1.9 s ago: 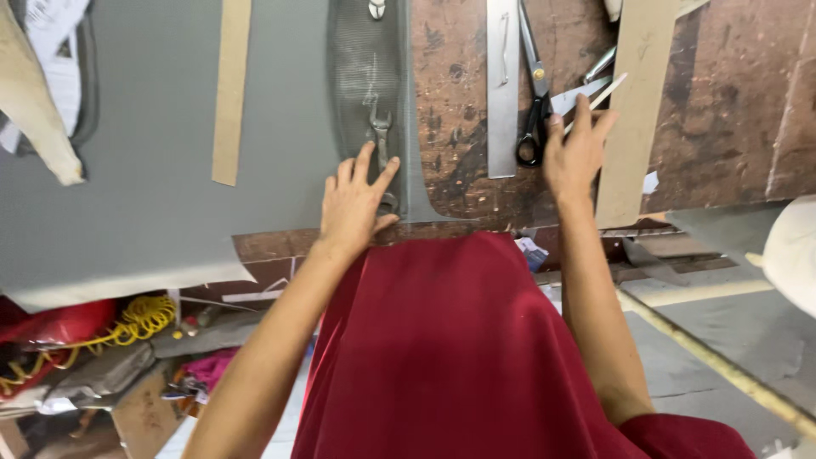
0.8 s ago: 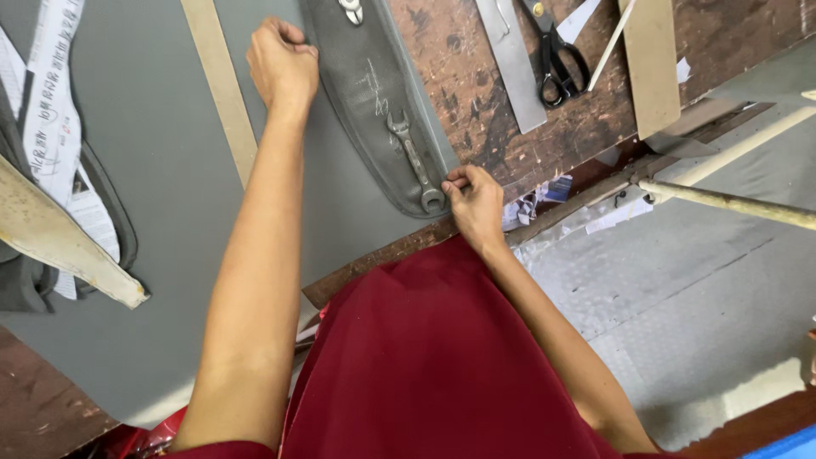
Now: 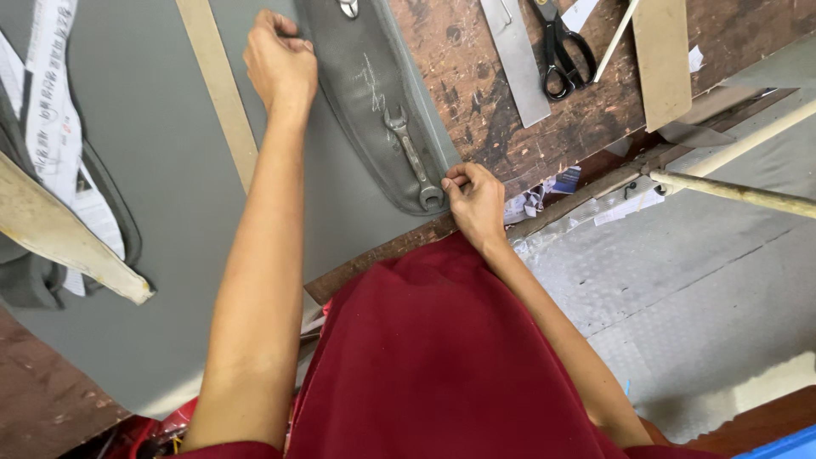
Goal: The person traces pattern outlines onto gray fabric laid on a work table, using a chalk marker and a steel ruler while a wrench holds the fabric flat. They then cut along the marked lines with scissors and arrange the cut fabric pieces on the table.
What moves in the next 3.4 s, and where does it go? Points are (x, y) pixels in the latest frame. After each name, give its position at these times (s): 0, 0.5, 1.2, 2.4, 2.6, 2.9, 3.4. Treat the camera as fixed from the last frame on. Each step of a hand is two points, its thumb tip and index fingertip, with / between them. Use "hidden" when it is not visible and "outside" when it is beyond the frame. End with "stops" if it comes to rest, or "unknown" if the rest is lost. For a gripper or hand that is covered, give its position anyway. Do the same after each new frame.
dark gray pattern piece: (362, 74) (352, 59) (352, 58) (355, 64) stops
left hand: (300, 42)/(289, 29) outside outside (406, 203)/(377, 143) (409, 206)/(377, 140) (410, 206)/(381, 143) (414, 206)/(384, 143)
right hand: (447, 180)/(452, 176) (443, 183)/(449, 176) (443, 183)/(448, 179) (446, 203)/(464, 203) (448, 203)/(466, 204) (447, 202)/(465, 203) (448, 202)/(452, 192)

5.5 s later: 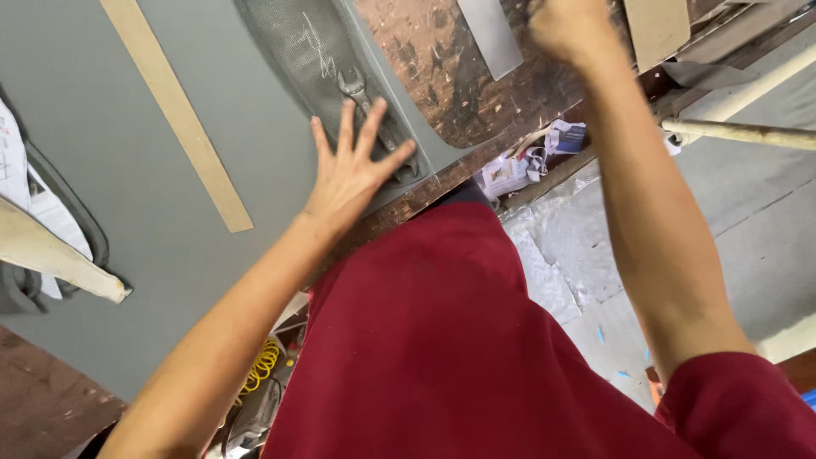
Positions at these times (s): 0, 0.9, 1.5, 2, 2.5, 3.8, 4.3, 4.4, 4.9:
black-handled tailor scissors: hidden (471, 235) (464, 237) (463, 227) (460, 209) (444, 179) (445, 171) (440, 165) (435, 152)
left hand: (382, 173)/(412, 143) (384, 185)/(418, 170) (391, 186)/(420, 170) (391, 186)/(422, 168) (387, 181)/(416, 153) (345, 79)/(345, 44) (340, 73)/(345, 38) stops
right hand: (520, 11)/(526, 17) (495, 287)/(482, 273) (477, 285)/(470, 267) (478, 272)/(471, 255) (476, 258)/(469, 243) (460, 229)/(453, 214) (461, 225)/(454, 209) (457, 218)/(451, 203) (453, 211)/(450, 194)

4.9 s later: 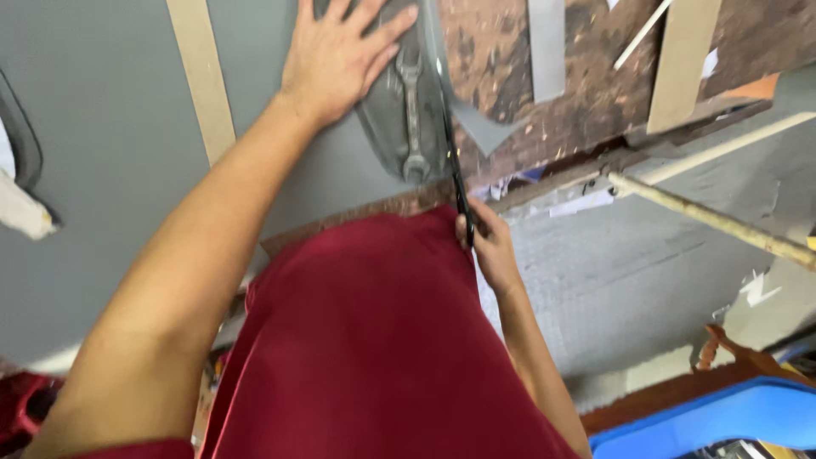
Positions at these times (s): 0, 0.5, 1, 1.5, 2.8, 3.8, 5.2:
black-handled tailor scissors: (453, 156) (452, 136) (450, 121) (448, 100) (437, 27) outside outside
left hand: (394, 48)/(409, 12) (394, 49)/(410, 11) (394, 51)/(408, 9) (396, 50)/outside (391, 52)/outside outside outside
right hand: (457, 218)/(454, 201) (458, 201)/(452, 184) (455, 183)/(449, 168) (453, 165)/(445, 152) (446, 102)/(438, 92) (436, 44)/(428, 38) outside

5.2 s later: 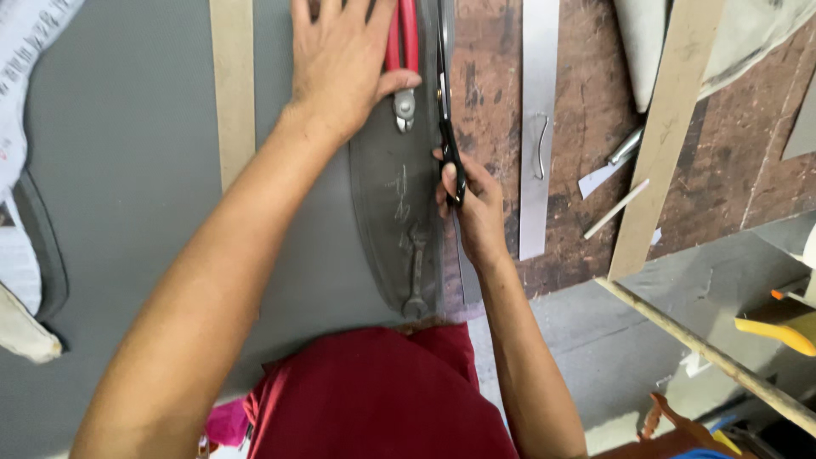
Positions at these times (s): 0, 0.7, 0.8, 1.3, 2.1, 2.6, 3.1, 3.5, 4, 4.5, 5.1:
black-handled tailor scissors: (444, 97) (442, 72) (442, 68) (443, 70) (530, 271) (568, 241) (538, 287) (531, 241) (544, 248) (503, 200) (503, 226)
thin gray fabric strip: (467, 274) (467, 274) (467, 274) (467, 274) (463, 165) (504, 221) (497, 271) stops
left hand: (418, 82)/outside (416, 87)/outside (416, 87)/outside (413, 85)/outside (480, 234)/(481, 191) (528, 320)/(540, 302) (422, 316)/(417, 303) (433, 282)/(412, 277) (434, 271)/(416, 273) (438, 300)/(420, 281) (433, 299)/(417, 273)
right hand: (444, 170)/(436, 156) (439, 143)/(432, 133) (439, 141)/(432, 130) (439, 145)/(434, 133) (541, 316)/(523, 302) (605, 288)/(587, 274) (587, 300)/(568, 285) (578, 274)/(560, 263) (579, 277)/(561, 266) (536, 244)/(535, 220) (436, 293)/(418, 286)

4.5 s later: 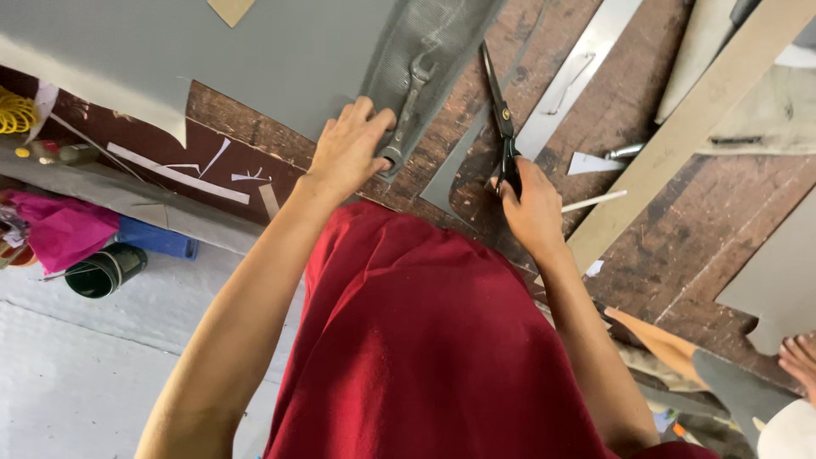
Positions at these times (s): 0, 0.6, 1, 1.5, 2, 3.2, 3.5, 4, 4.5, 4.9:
black-handled tailor scissors: (504, 117) (494, 120) (494, 120) (494, 120) (494, 120) (494, 120) (494, 120) (495, 118) (500, 118) (506, 144)
dark gray pattern piece: (431, 26) (430, 32) (427, 38) (426, 41) (427, 41) (412, 59) (414, 52) (409, 56) stops
left hand: (387, 167)/(388, 129) (383, 169)/(390, 123) (379, 165)/(388, 128) (378, 163)/(390, 124) (379, 169)/(390, 126) (358, 138)/(368, 118) (357, 136)/(366, 119) (362, 129)/(382, 124) (361, 128)/(381, 125) (362, 124)/(387, 119)
right hand: (501, 181)/(514, 160) (392, 155)/(383, 132) (410, 156)/(389, 133) (383, 185)/(397, 163) (400, 184)/(382, 165) (395, 155)/(391, 143) (404, 127)/(397, 121) (508, 140)/(510, 129) (489, 189)/(510, 169) (508, 207)/(516, 197)

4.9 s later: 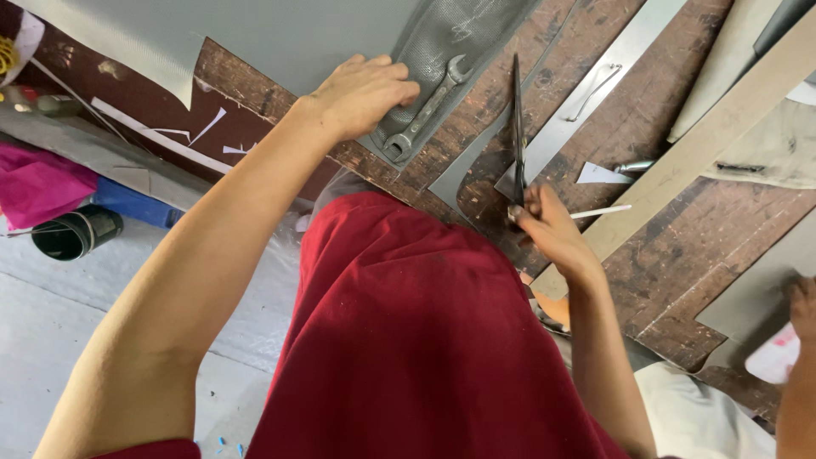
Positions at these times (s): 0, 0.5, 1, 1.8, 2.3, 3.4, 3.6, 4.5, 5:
black-handled tailor scissors: (519, 147) (481, 239) (472, 219) (471, 213) (454, 215) (448, 212) (449, 211) (425, 210) (410, 208)
left hand: (376, 108)/(402, 106) (383, 105)/(409, 99) (392, 100)/(413, 96) (378, 128)/(416, 99) (379, 129)/(419, 97) (380, 127)/(419, 98) (379, 128)/(417, 101) (373, 124)/(401, 112) (374, 120)/(402, 111)
right hand: (513, 210)/(522, 201) (517, 278)/(505, 271) (509, 253)/(497, 252) (517, 244)/(496, 252) (494, 251)/(481, 248) (481, 249)/(472, 237) (479, 249)/(471, 236) (466, 256)/(456, 242) (434, 260)/(433, 242)

